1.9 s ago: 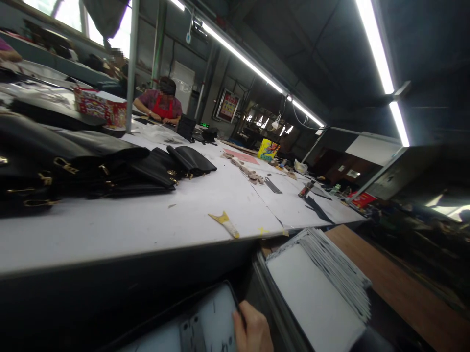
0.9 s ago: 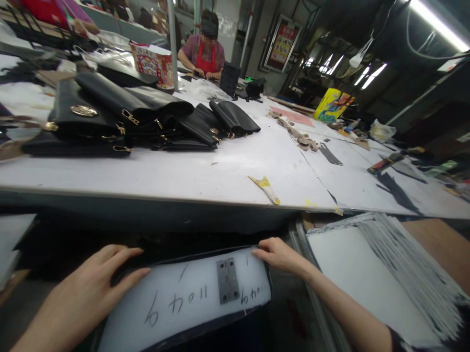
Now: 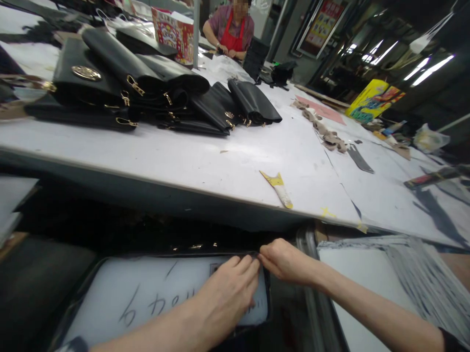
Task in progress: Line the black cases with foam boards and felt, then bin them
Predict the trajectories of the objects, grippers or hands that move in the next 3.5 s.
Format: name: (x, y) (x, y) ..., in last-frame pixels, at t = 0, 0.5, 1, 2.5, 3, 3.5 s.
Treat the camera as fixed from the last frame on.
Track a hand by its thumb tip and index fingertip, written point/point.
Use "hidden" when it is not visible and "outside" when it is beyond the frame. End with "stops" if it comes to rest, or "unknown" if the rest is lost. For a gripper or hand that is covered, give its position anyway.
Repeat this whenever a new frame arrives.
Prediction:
black leather case: (165, 303) (164, 310) (162, 313) (185, 299) (173, 297) (174, 309)
white board marked 11049: (162, 298) (162, 302) (161, 301) (186, 297) (174, 295) (174, 303)
left hand: (259, 301)/(260, 271) (237, 301)/(246, 277) (235, 302)/(246, 280) unknown
right hand: (259, 258)/(270, 266) (256, 257)/(248, 257) (252, 260)/(246, 252) (91, 323)/(83, 289) (84, 324)/(86, 283) (104, 340)/(95, 313)

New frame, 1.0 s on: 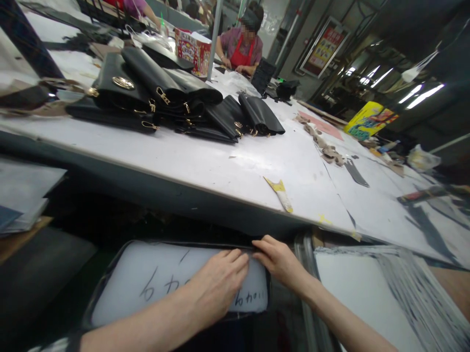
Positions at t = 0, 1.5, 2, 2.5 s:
black leather case: (178, 291) (200, 279) (191, 274) (193, 283)
white board marked 11049: (176, 282) (201, 277) (192, 274) (193, 279)
right hand: (256, 252)/(250, 247) (120, 293)/(117, 262) (115, 293)/(119, 258) (134, 305)/(127, 282)

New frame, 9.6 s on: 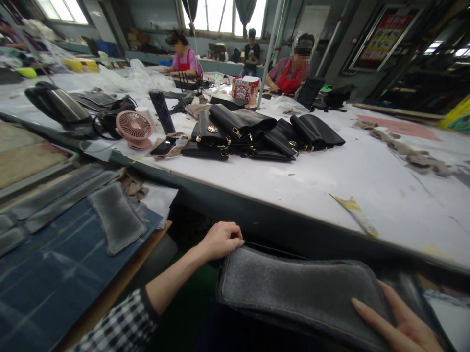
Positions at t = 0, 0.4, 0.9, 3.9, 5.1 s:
black leather case: (305, 309) (293, 302) (283, 297) (309, 290) (329, 292)
grey felt panel: (303, 291) (307, 288) (284, 286) (304, 285) (329, 292)
left hand: (238, 241)/(240, 244) (319, 331)/(333, 287) (327, 342)/(342, 307) (365, 327)/(373, 326) (357, 320)/(371, 319)
right hand: (360, 297)/(362, 276) (387, 287)/(366, 271) (415, 312)/(401, 285) unknown

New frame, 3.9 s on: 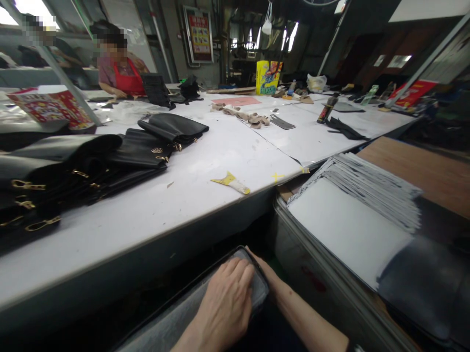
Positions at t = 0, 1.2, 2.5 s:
black leather case: (202, 313) (221, 290) (209, 321)
grey felt panel: (195, 315) (221, 290) (213, 323)
left hand: (251, 290)/(257, 280) (248, 288)/(256, 273) (248, 282)/(252, 270)

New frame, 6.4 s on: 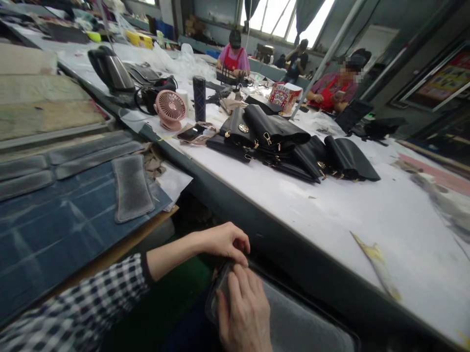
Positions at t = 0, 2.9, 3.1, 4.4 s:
black leather case: (283, 321) (256, 306) (261, 302) (271, 303)
grey felt panel: (283, 319) (259, 307) (264, 304) (274, 305)
right hand: (227, 290)/(225, 276) (219, 293)/(222, 270) (219, 293)/(223, 269) (225, 291)/(222, 263)

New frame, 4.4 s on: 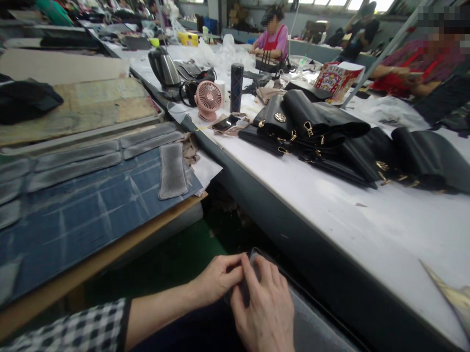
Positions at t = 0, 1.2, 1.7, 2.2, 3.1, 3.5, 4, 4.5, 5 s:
black leather case: (294, 315) (310, 343) outside outside outside outside (299, 351) outside outside
grey felt panel: (297, 318) (310, 343) outside outside outside (310, 344) (306, 346) stops
left hand: (250, 267)/(258, 260) (244, 266)/(250, 248) (247, 263)/(252, 248) (255, 274)/(274, 253) (317, 324)/(335, 329) (311, 331)/(324, 329) (315, 328)/(340, 339) outside outside
right hand: (243, 285)/(243, 256) (247, 294)/(246, 261) (285, 298)/(277, 285) outside/(347, 331) outside/(341, 331) outside/(336, 334) (378, 350)/(369, 347) outside outside

